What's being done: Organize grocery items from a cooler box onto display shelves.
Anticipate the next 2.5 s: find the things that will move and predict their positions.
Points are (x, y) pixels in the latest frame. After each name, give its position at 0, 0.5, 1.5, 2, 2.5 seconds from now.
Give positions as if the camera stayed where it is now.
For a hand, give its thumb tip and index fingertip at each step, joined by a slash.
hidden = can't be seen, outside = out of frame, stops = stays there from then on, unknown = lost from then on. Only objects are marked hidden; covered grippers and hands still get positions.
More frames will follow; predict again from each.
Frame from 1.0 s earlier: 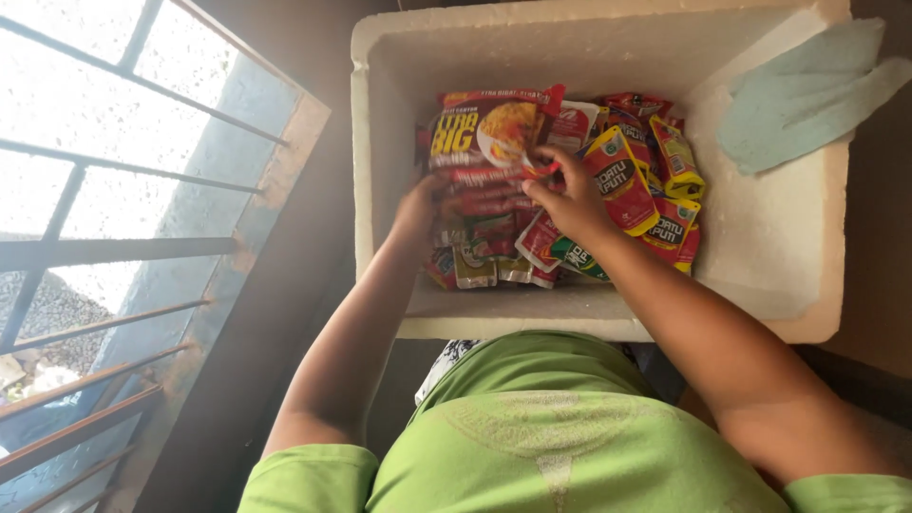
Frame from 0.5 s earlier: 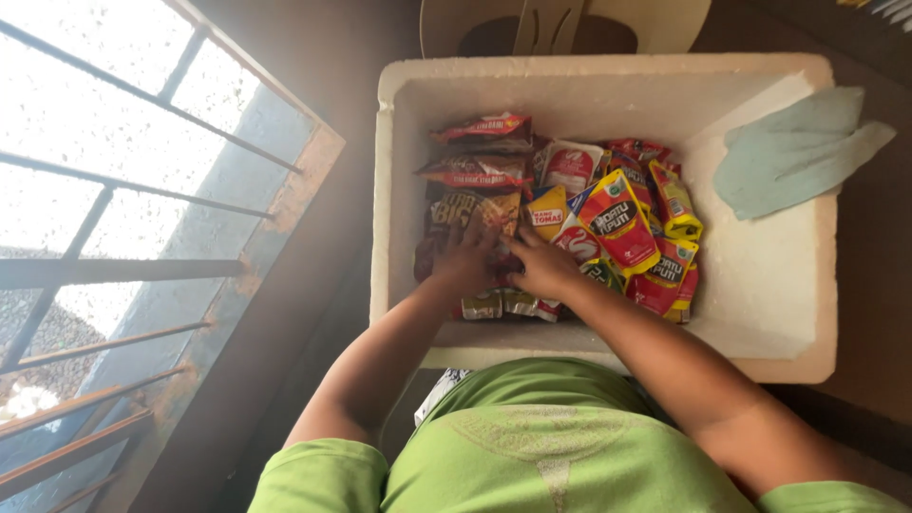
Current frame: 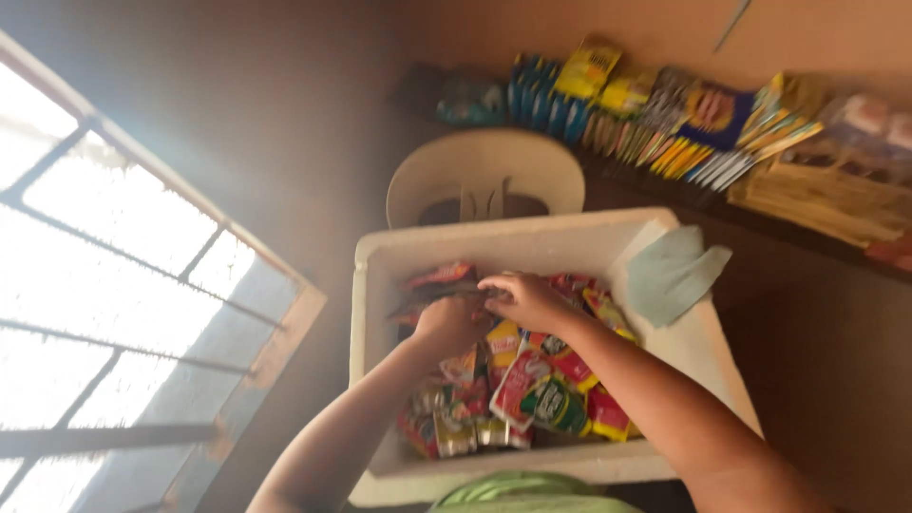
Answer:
blue Bear Brand milk pouches: hidden outside outside outside (632, 227)
left hand: (492, 315)/(487, 305) outside outside outside (563, 248)/(537, 177)
right hand: (489, 306)/(483, 283) outside outside outside (668, 251)/(685, 154)

